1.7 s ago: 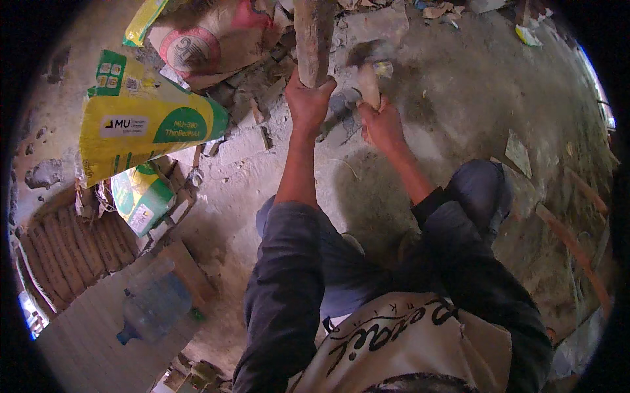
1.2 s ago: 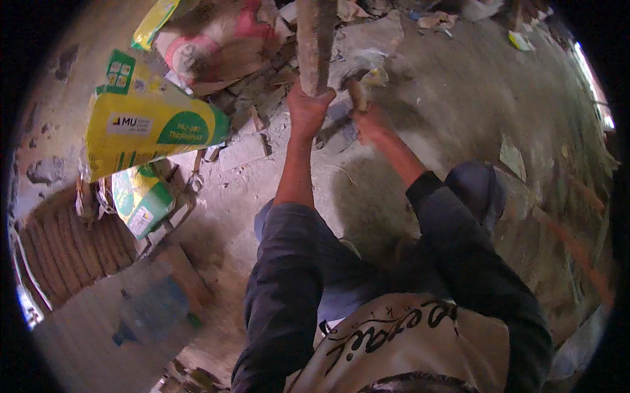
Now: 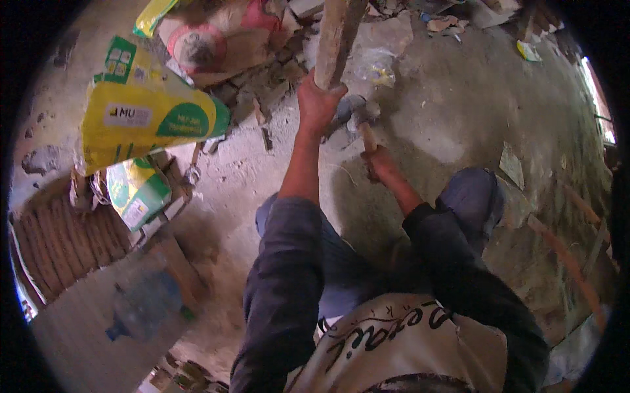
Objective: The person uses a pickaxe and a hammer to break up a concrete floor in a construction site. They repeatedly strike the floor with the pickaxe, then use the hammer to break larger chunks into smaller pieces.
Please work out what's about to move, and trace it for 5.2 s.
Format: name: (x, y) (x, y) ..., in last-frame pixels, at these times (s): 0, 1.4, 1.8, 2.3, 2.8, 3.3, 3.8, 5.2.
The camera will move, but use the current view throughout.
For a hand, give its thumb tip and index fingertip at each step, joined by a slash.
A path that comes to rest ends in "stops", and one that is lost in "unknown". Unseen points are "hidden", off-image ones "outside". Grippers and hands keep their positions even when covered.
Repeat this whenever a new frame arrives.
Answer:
hoe with long wooden handle: (327, 79) (253, 79) (293, 92) (287, 106) (303, 99) (289, 99) (294, 100) (291, 108)
small sledge hammer: (366, 130) (393, 145) (394, 144) (393, 144) (389, 144) stops
left hand: (345, 88)/(331, 71) (281, 63)/(262, 58) (318, 95)/(304, 95) (278, 73)/(279, 80) (261, 66)/(280, 76) (251, 71)/(269, 80) (252, 68)/(272, 76) (264, 82)/(283, 88)
right hand: (359, 142)/(367, 143) (382, 173)/(385, 172) (382, 164)/(383, 166) (375, 174)/(377, 167) (376, 174)/(378, 172) (375, 178)/(377, 174) (368, 177)/(373, 171) (367, 164)/(371, 162)

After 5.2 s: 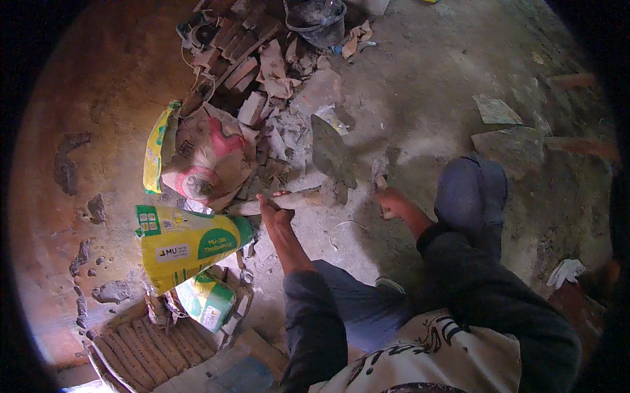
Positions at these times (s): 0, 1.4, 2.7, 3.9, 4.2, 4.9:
hoe with long wooden handle: (285, 201) (281, 199) (298, 202) (303, 187) (302, 187) (297, 191)
small sledge hammer: (381, 179) (385, 178) (386, 178) (381, 182) (368, 180) (377, 182)
left hand: (256, 194)/(271, 190) (249, 185)/(258, 180) (287, 191)/(289, 196) (308, 174)/(310, 171) stops
right hand: (375, 207)/(377, 203) (380, 212)/(381, 203) (380, 209)/(380, 195) (366, 200)/(369, 204) (356, 200)/(359, 200) (359, 198)/(363, 200)

